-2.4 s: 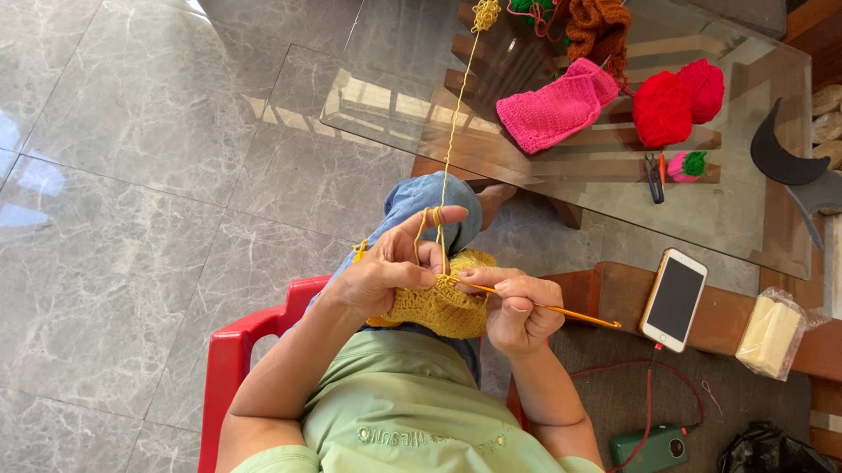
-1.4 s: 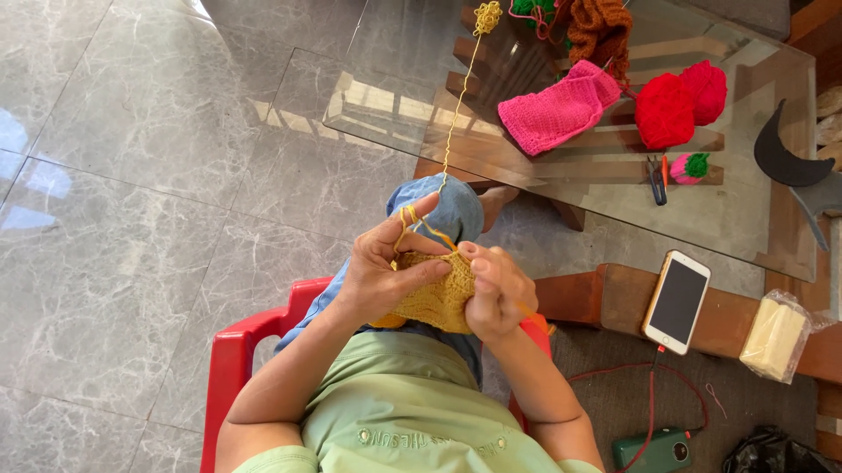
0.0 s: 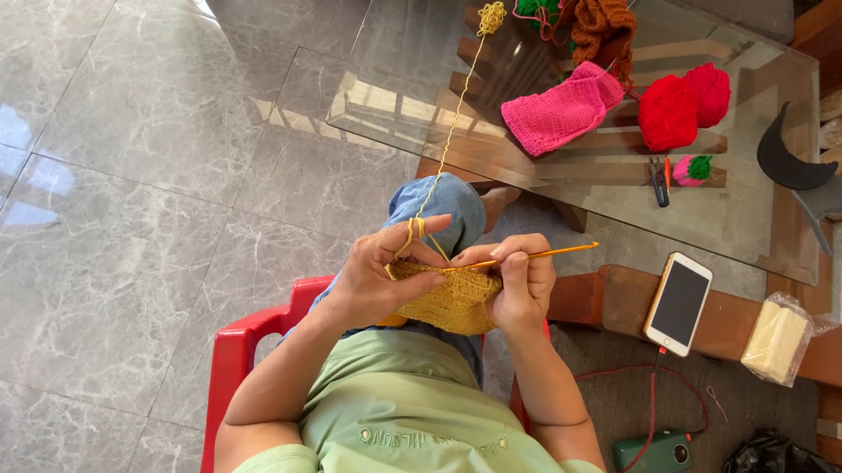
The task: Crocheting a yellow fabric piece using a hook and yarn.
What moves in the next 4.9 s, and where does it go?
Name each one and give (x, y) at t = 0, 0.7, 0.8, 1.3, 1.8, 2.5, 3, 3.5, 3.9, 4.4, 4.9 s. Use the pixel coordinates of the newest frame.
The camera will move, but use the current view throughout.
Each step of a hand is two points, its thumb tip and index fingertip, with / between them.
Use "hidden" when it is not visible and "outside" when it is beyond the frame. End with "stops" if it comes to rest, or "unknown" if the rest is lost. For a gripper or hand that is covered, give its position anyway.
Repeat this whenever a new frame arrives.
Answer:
orange crochet hook: (516, 258) (485, 282) (504, 291) (525, 263) (529, 250) (494, 272) (542, 291) (507, 275) (525, 262) (535, 270) (485, 282)
left hand: (442, 278)/(446, 218) (457, 268)/(447, 206) (450, 269)/(445, 214) (457, 273)/(456, 236) (413, 244)/(399, 274) (468, 263)/(444, 189) (456, 273)/(454, 220) (467, 278)/(455, 233) (438, 231)/(410, 247) (379, 248)/(399, 268) (465, 255)/(411, 163)
right hand: (524, 253)/(503, 256) (460, 284)/(463, 268) (479, 285)/(472, 269) (532, 261)/(508, 263) (535, 243)/(513, 251) (471, 270)/(472, 257) (537, 285)/(516, 283) (492, 270)/(482, 268) (524, 258)/(502, 266) (543, 266)/(517, 275) (461, 276)/(462, 272)

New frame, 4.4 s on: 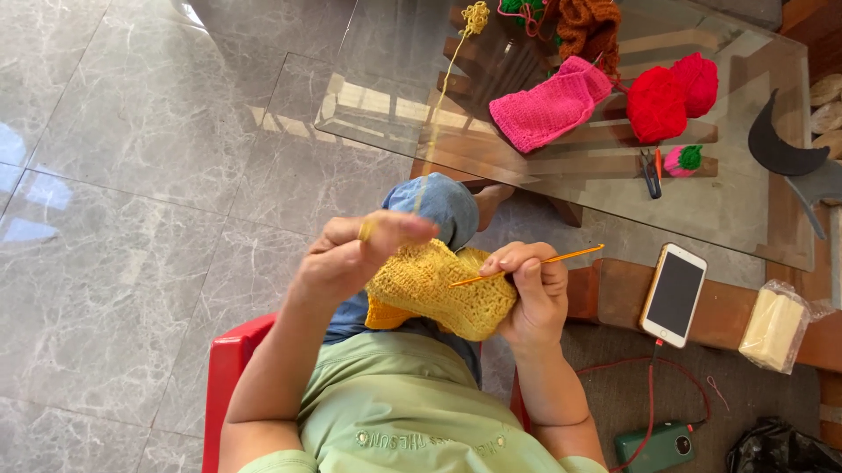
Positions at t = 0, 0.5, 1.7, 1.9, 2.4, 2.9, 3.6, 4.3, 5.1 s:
orange crochet hook: (526, 265) (476, 280) (531, 282) (524, 259) (479, 277) (509, 250) (479, 293) (521, 254) (520, 247)
yellow crocheted fabric piece: (439, 288) (429, 294) (434, 302) (433, 305) (429, 294) (436, 294) (436, 290) (440, 297) (442, 284)
left hand: (366, 250)/(387, 269) (455, 254)/(398, 164) (444, 292)/(450, 193) (445, 296)/(458, 201) (449, 271)/(417, 179) (444, 276)/(437, 201) (437, 250)/(435, 215) (451, 262)/(448, 220) (369, 258)/(409, 249)
right hand: (534, 261)/(509, 271) (452, 275)/(453, 271) (525, 283)/(509, 276) (532, 263)/(506, 264) (458, 262)/(458, 252) (517, 245)/(494, 251) (454, 271)/(457, 263) (530, 252)/(510, 253) (527, 240)/(506, 248)

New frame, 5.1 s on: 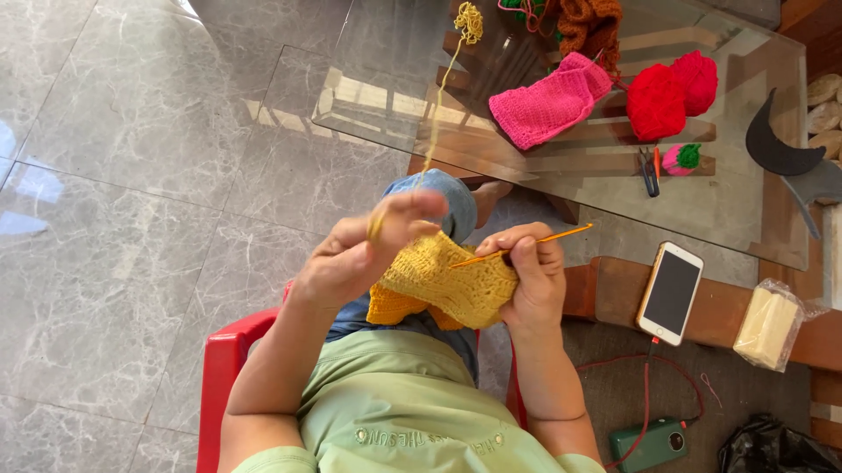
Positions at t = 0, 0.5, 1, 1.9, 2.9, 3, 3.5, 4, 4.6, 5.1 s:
orange crochet hook: (520, 246) (485, 300) (532, 276) (544, 273) (544, 280) (541, 266) (531, 250) (501, 262) (494, 261) (482, 279)
yellow crocheted fabric piece: (441, 282) (430, 294) (438, 299) (444, 297) (445, 297) (444, 297) (442, 298) (436, 289) (438, 292) (444, 299)
left hand: (369, 256)/(409, 248) (464, 272)/(381, 152) (450, 293)/(416, 169) (450, 277)/(442, 181) (448, 277)/(439, 196) (449, 276)/(441, 198) (445, 276)/(444, 218) (450, 263)/(404, 171) (459, 265)/(391, 171) (464, 272)/(386, 181)
right hand: (527, 239)/(506, 247) (456, 290)/(461, 283) (536, 282)/(510, 274) (541, 271)/(522, 269) (542, 278)/(519, 270) (548, 270)/(523, 265) (544, 250)/(521, 251) (480, 258)/(473, 250) (475, 258)/(470, 252) (461, 270)/(466, 268)

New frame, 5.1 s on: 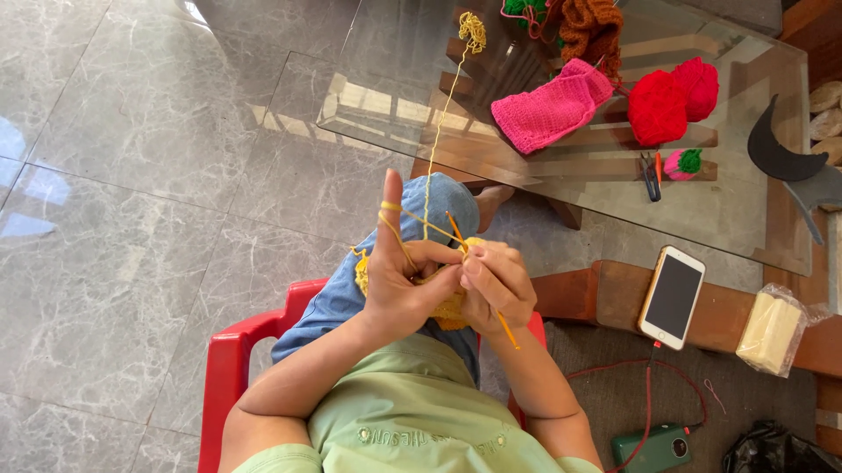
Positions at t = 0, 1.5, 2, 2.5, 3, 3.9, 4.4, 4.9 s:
orange crochet hook: (483, 280) (510, 281) (478, 269) (502, 259) (514, 250) (520, 259) (465, 290) (524, 300)
yellow crocheted fabric piece: (445, 300) (436, 298) (433, 294) (441, 291) (441, 296) (441, 297) (433, 284) (441, 294)
left hand: (465, 273)/(388, 182) (440, 271)/(422, 184) (449, 263)/(403, 180) (455, 281)/(414, 176) (439, 278)/(430, 197) (430, 275)/(431, 202) (440, 260)/(419, 189) (438, 272)/(431, 205)
right hand: (462, 271)/(466, 268) (486, 277)/(473, 272) (465, 269)/(459, 258) (510, 256)/(492, 252) (529, 246)/(508, 249) (519, 259)/(501, 259) (444, 278)/(446, 274) (512, 303)/(499, 287)

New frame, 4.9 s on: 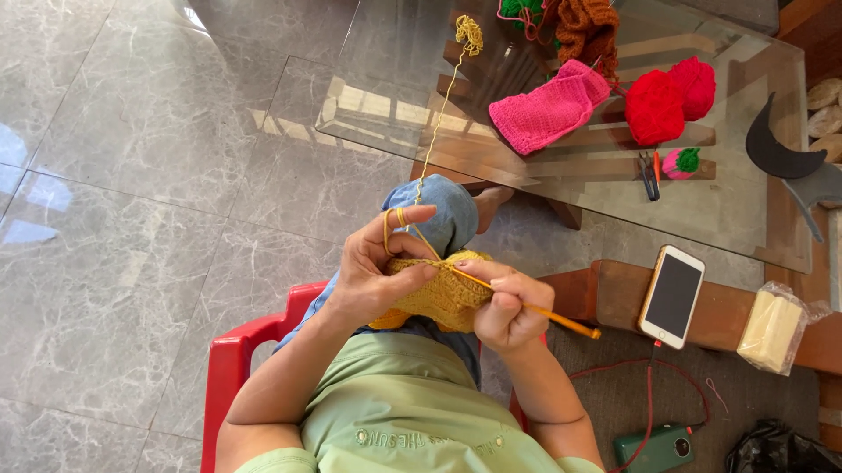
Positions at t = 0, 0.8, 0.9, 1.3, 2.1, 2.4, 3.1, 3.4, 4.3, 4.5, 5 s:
orange crochet hook: (521, 301) (504, 273) (484, 278) (501, 264) (515, 254) (526, 279) (501, 276) (510, 265) (507, 272) (505, 272) (493, 281)
left hand: (436, 274)/(427, 207) (457, 273)/(422, 180) (457, 266)/(420, 184) (449, 278)/(428, 196) (445, 279)/(444, 234) (441, 279)/(439, 229) (451, 280)/(443, 248) (436, 264)/(433, 212) (418, 230)/(417, 240) (403, 271)/(441, 239) (455, 264)/(429, 193)
right hand: (509, 303)/(497, 288) (497, 266)/(480, 261) (462, 267)/(463, 259) (503, 267)/(477, 260) (531, 252)/(509, 254) (521, 276)/(505, 271) (499, 275)/(481, 273) (512, 263)/(490, 268) (511, 270)/(487, 277) (512, 270)/(487, 276) (475, 283)/(469, 266)

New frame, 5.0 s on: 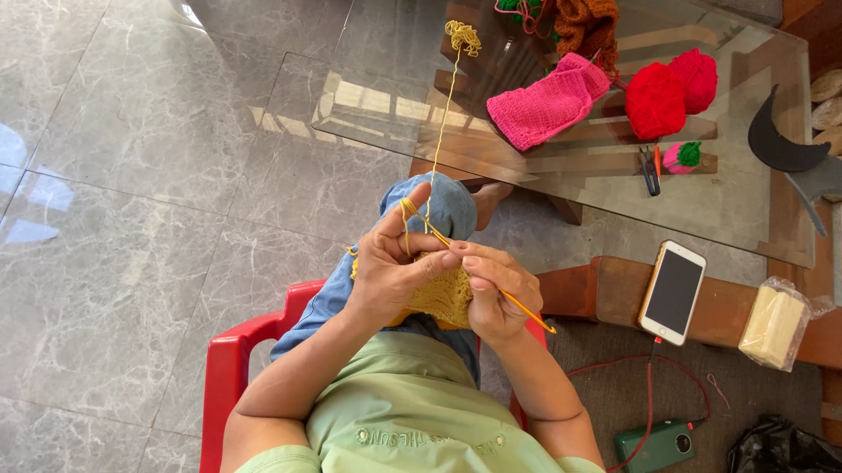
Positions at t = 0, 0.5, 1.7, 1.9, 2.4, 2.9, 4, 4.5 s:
orange crochet hook: (491, 279) (497, 266) (517, 280) (510, 265) (481, 280) (502, 254) (467, 279) (485, 298)
left hand: (453, 261)/(427, 190) (440, 266)/(413, 184) (428, 296)/(455, 233) (424, 300)/(457, 244) (441, 269)/(426, 195) (441, 285)/(444, 222) (441, 285)/(428, 280) (382, 242)/(405, 265)
right hand: (473, 281)/(466, 264) (484, 267)/(471, 251) (522, 283)/(502, 277) (522, 267)/(498, 269) (467, 274)/(459, 260) (513, 251)/(489, 250) (447, 272)/(447, 260) (468, 302)/(469, 285)

